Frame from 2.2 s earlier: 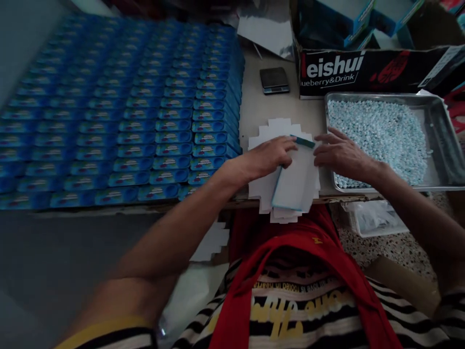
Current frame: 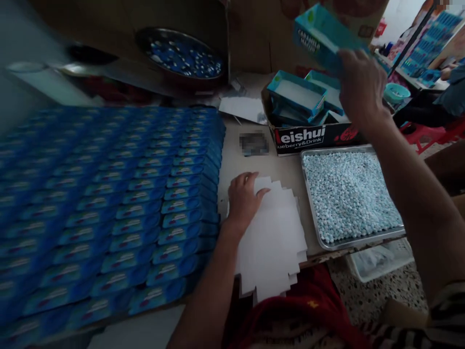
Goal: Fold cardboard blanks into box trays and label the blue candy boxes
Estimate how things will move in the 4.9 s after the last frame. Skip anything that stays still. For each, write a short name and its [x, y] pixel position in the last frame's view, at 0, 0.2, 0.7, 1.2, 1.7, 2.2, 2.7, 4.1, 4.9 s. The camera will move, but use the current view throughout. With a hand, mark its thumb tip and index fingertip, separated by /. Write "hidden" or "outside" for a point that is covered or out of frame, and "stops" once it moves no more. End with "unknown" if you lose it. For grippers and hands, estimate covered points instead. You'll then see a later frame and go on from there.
teal and white cardboard box tray: [331, 41] [311, 68] [323, 89] stops
teal and white cardboard box tray: [270, 236] [270, 236] [271, 233] [286, 237] [282, 252] [287, 261] [286, 241] [283, 244] [289, 242]
left hand: [266, 189]/[259, 175] [267, 193]/[260, 172] [261, 184]/[261, 177] [243, 196]/[244, 183] [257, 241]/[268, 217] [263, 232]/[267, 216] [259, 194]/[263, 205] [261, 202]/[261, 201] [255, 210]/[258, 208]
right hand: [339, 72]/[338, 65] [311, 61]/[312, 68] [297, 188]/[294, 175] [312, 207]/[313, 191] [297, 221]/[292, 209] [297, 215]/[291, 214] [284, 206]/[276, 201] [266, 199]/[273, 203] [260, 207]/[260, 207]

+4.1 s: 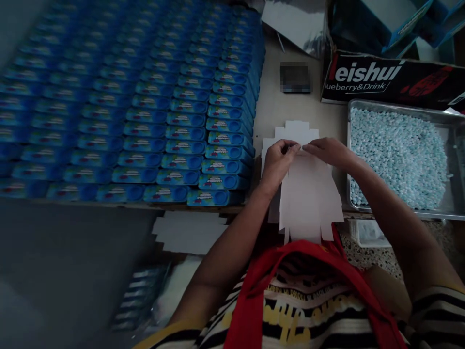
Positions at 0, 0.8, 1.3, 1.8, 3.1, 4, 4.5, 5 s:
teal and white cardboard box tray: [307, 194] [311, 194] [305, 181] [308, 164] [312, 208] [310, 210] [312, 210] [315, 176]
left hand: [298, 146]/[297, 146] [287, 155]/[291, 154] [289, 179]/[290, 166] unknown
right hand: [303, 145]/[305, 153] [292, 154]/[290, 155] [326, 142]/[326, 137] [345, 192]/[351, 206] [326, 174]/[327, 162] [304, 175]/[309, 171] [296, 177]/[302, 177] [286, 128]/[281, 128]

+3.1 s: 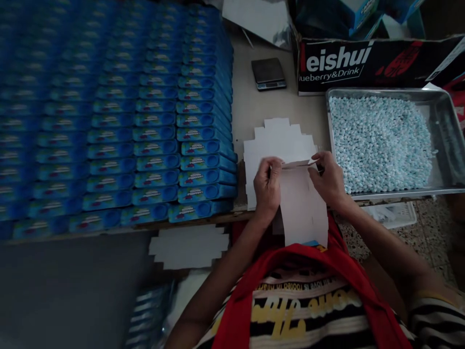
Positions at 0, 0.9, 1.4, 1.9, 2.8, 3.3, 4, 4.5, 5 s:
teal and white cardboard box tray: [304, 204] [300, 206] [296, 201] [298, 177] [297, 165] [298, 169] [296, 169] [303, 176] [286, 172]
left hand: [280, 160]/[278, 165] [285, 175]/[291, 160] [270, 182]/[270, 171] [284, 190]/[287, 193] [300, 175]/[297, 178] [297, 176]/[293, 180] [296, 187]/[286, 184] [274, 179]/[286, 187] [285, 181]/[279, 180]
right hand: [313, 168]/[312, 156] [291, 172]/[297, 167] [285, 176]/[290, 174] [261, 127]/[256, 127] [314, 174]/[310, 176] [310, 184]/[308, 180] [297, 184]/[308, 181] [321, 181]/[304, 177] [305, 179]/[289, 173]

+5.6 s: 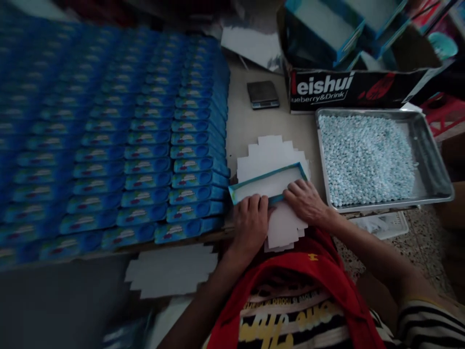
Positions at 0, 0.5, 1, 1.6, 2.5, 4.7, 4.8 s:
teal and white cardboard box tray: [269, 186] [264, 188] [330, 128] [415, 52] stops
teal and white cardboard box tray: [280, 213] [280, 213] [280, 213] [284, 194] [289, 217] [286, 187] [299, 163]
left hand: [270, 207]/[268, 201] [265, 202]/[258, 205] [274, 157]/[262, 139] [266, 136]/[261, 138] [268, 188]/[275, 163] [263, 186]/[265, 169] [257, 209]/[249, 197]
right hand: [287, 200]/[288, 199] [273, 203]/[282, 197] unknown

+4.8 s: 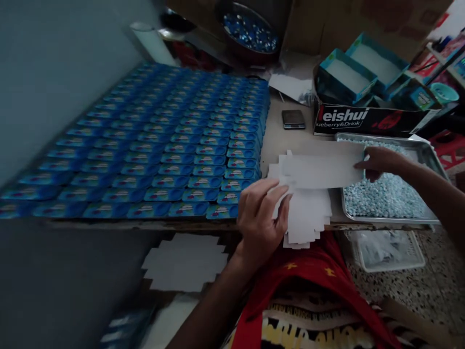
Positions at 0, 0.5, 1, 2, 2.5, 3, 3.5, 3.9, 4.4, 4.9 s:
teal and white cardboard box tray: [320, 170] [305, 185] [317, 223] [311, 221] [313, 220] [308, 208] [309, 206] [306, 208] stops
left hand: [290, 196]/[287, 185] [285, 171]/[280, 162] [301, 193]/[300, 189] [299, 190]/[301, 188] [291, 188]/[288, 178] [301, 216]/[302, 222] [314, 214]/[307, 220] [296, 224]/[299, 216] [295, 220]/[291, 221] [299, 183]/[301, 191]
right hand: [343, 173]/[352, 172] [309, 163]/[309, 160] [327, 198]/[318, 190] [312, 184]/[313, 183] unknown

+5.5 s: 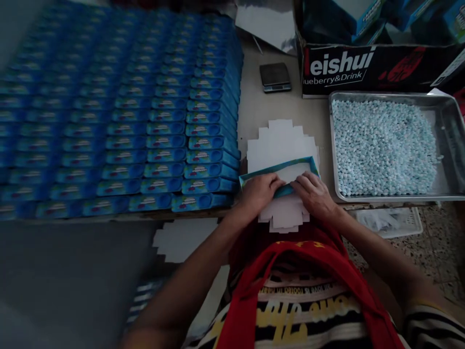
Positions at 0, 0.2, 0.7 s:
left hand: [281, 181]/[277, 188] [283, 199]/[282, 194] [283, 195]/[279, 195]
right hand: [296, 190]/[289, 186] [298, 194]/[290, 188] [283, 197]/[296, 190]

